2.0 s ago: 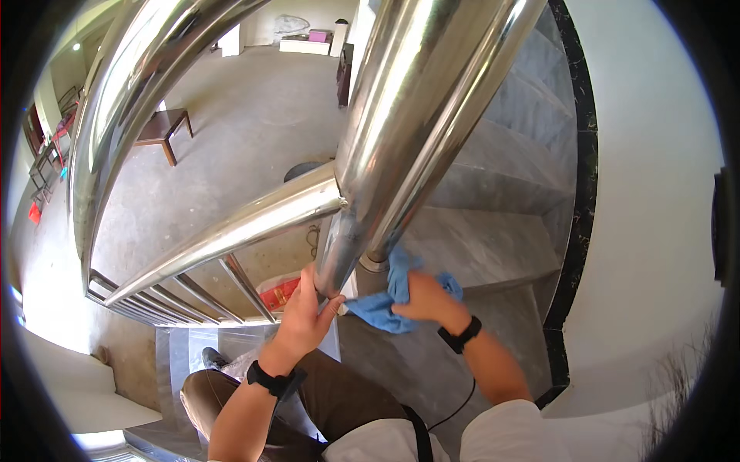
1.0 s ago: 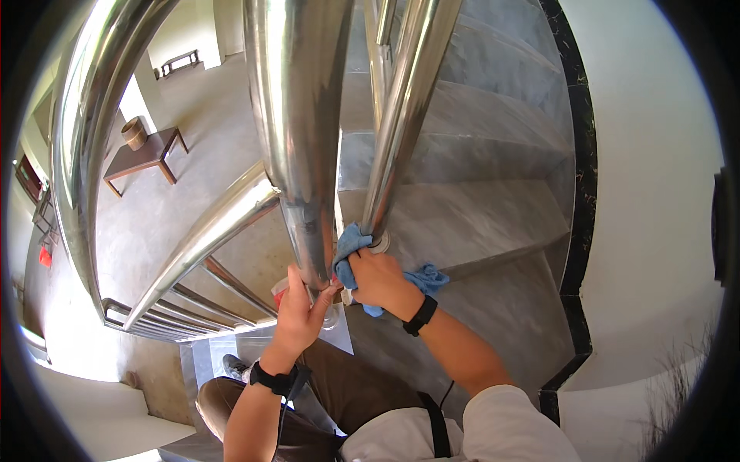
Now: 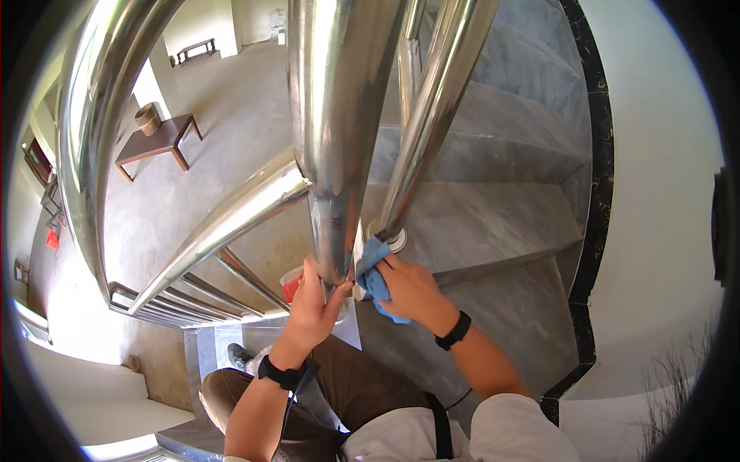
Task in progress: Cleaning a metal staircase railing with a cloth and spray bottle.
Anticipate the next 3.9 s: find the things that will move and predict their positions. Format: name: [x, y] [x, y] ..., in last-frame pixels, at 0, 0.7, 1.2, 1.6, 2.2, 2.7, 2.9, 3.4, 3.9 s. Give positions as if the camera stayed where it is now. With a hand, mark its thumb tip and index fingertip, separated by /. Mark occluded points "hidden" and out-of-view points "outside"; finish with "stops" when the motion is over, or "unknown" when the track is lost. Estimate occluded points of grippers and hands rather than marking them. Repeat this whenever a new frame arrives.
blue cleaning cloth: [376, 275] [388, 272] [396, 268] [391, 272] [388, 271] [384, 268] [386, 270] [400, 263] [396, 265]
left hand: [347, 286]/[329, 262] [348, 285]/[329, 256] [345, 285]/[327, 258] [349, 286]/[331, 254] [294, 266]/[317, 246] [350, 229]/[363, 220] [355, 233]/[367, 224] [348, 249]/[362, 238] [345, 251]/[363, 244]
right hand: [382, 298]/[375, 266] [392, 294]/[397, 259] [399, 268]/[414, 227] [395, 272]/[406, 252] [384, 273]/[388, 248] [375, 279]/[385, 255] [380, 278]/[388, 252] [393, 266]/[402, 248] [391, 271]/[395, 244]

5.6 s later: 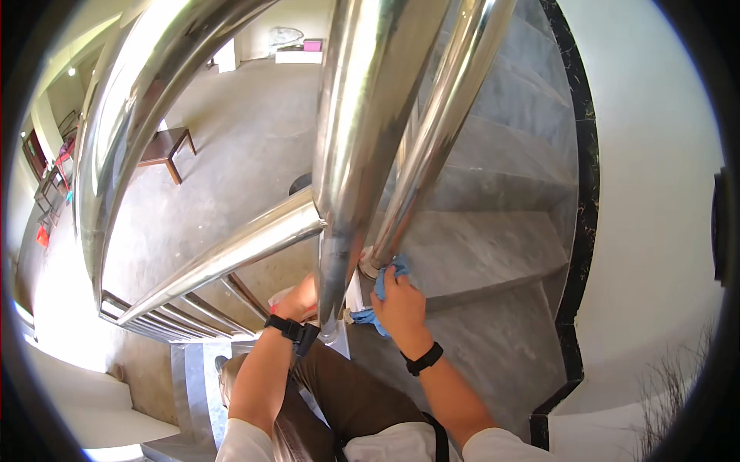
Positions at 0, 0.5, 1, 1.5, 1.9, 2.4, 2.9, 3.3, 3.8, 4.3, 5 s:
blue cleaning cloth: [383, 289] [355, 302] [358, 307] [402, 311] [376, 297] [387, 288] [408, 296] [376, 302] [362, 349] [359, 349] [360, 355]
left hand: [339, 270]/[351, 263] [346, 288]/[352, 260] [335, 273]/[344, 263] [338, 267]/[356, 263] [338, 265]/[363, 273] [341, 265]/[362, 270] [340, 267]/[359, 269] [303, 296]/[305, 297] [362, 377]/[350, 353] [351, 363]/[319, 348] [343, 366]/[338, 361]
right hand: [375, 293]/[390, 269] [352, 307]/[361, 280] [357, 294]/[364, 265] [404, 288]/[416, 262] [369, 313]/[374, 288] [383, 283]/[395, 272] [417, 273]/[429, 259] [370, 318]/[378, 298] [372, 344]/[375, 314] [390, 341]/[392, 319] [395, 356]/[399, 336]

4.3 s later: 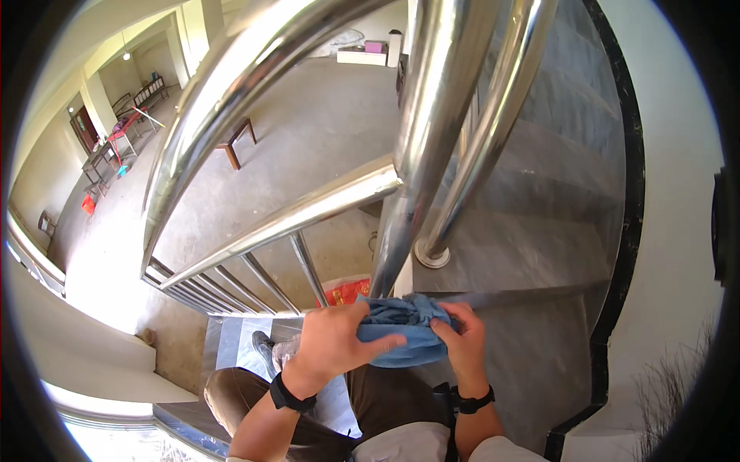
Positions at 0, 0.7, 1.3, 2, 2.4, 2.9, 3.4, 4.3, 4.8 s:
blue cleaning cloth: [402, 329] [402, 336] [437, 310] [418, 156] [425, 187] [452, 136] [450, 162] [419, 126] [453, 137]
left hand: [393, 339]/[365, 322] [385, 342]/[381, 336] [380, 381]/[400, 351] [352, 326]/[393, 314] [367, 320]/[401, 314] [372, 323]/[401, 319] [383, 326]/[408, 320] [397, 337]/[412, 330] outside
right hand: [432, 327]/[437, 307] [434, 344]/[441, 325] [483, 295]/[469, 271] [481, 78]/[456, 65] [480, 158]/[471, 141] [506, 43]/[496, 29] [502, 86]/[485, 73] [439, 63]/[484, 21] [484, 151]/[486, 128]

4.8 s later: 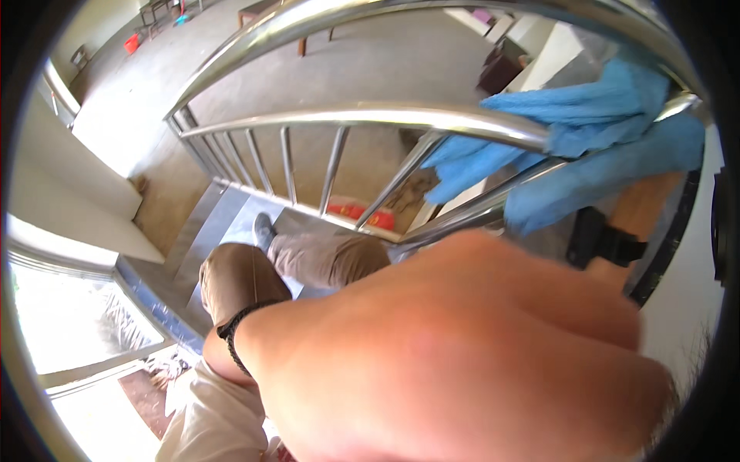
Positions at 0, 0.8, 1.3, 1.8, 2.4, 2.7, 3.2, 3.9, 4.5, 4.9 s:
blue cleaning cloth: [578, 144] [556, 155] [487, 183] [507, 201] [465, 212] [448, 219] [422, 233] [407, 256] [528, 208] hidden
left hand: outside/[565, 457] outside/[512, 427] outside/[494, 442] outside/[467, 444] [481, 449]/[422, 419] outside outside [403, 186]/[386, 181] [419, 187]/[403, 183] [415, 178]/[399, 188]
right hand: [598, 173]/[602, 156] [535, 198]/[547, 178] [516, 192]/[535, 178] [566, 182]/[568, 169] [493, 189]/[508, 174] [462, 196]/[486, 183] [429, 219]/[439, 212] [394, 246]/[404, 234] [542, 214]/[558, 198] unknown

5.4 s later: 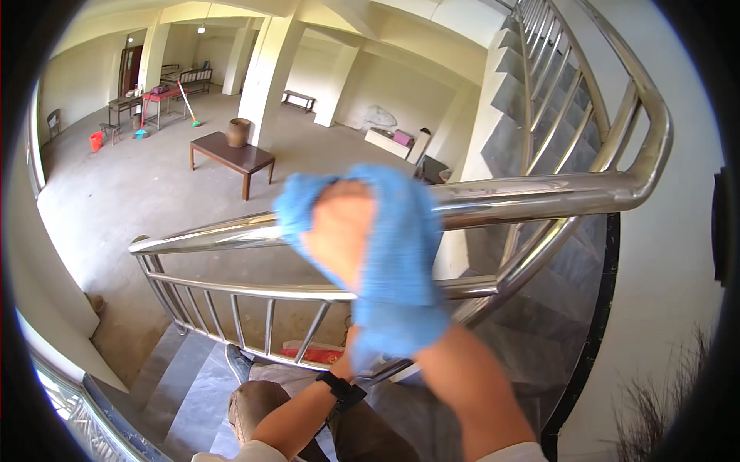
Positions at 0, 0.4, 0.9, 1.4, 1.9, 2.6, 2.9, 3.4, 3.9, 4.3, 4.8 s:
blue cleaning cloth: [382, 248] [291, 267] [564, 252] [529, 309] [360, 273] [467, 309] [447, 288] [302, 301] [363, 305] [472, 323] [463, 333]
left hand: [390, 327]/[382, 328] [388, 337]/[380, 334] [378, 341]/[368, 332] [342, 375]/[337, 365] [352, 426]/[354, 411] [361, 443]/[357, 433] [372, 444]/[367, 435] [379, 436]/[385, 417] [360, 449]/[351, 435] [362, 450]/[354, 436] [367, 446]/[361, 437]
right hand: [346, 208]/[358, 209] [284, 235]/[284, 223] [539, 229]/[602, 212] [527, 340]/[523, 300] [341, 228]/[335, 216] [424, 324]/[417, 299] [452, 301]/[465, 277] [285, 292]/[294, 282] [383, 314]/[381, 283] [506, 336]/[526, 311] [479, 327]/[487, 313]

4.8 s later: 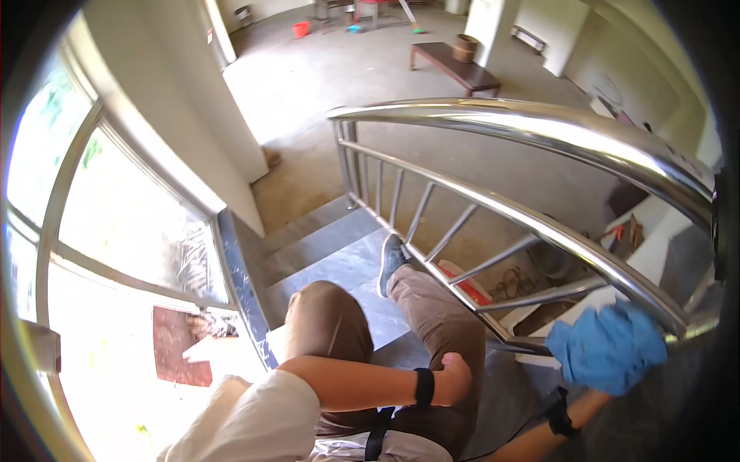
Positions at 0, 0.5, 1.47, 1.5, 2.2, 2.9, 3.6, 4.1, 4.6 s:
blue cleaning cloth: [608, 346] [615, 354] [628, 368] [630, 364] [538, 336] [457, 356] [502, 347] [494, 348] [479, 346]
left hand: [441, 397]/[444, 386] [524, 416]/[518, 406] [413, 281]/[413, 279] [411, 282]/[411, 280] [446, 248]/[451, 225] [494, 261]/[477, 262] [492, 266]/[480, 266] [490, 256]/[475, 260] [490, 255]/[475, 259]
right hand: [626, 350]/[637, 340] [611, 315]/[631, 311] [635, 338]/[649, 342] [636, 337]/[650, 340] [543, 326]/[561, 343] [460, 360]/[469, 370] [503, 333]/[516, 342] [506, 333]/[520, 342] [492, 335]/[505, 342]

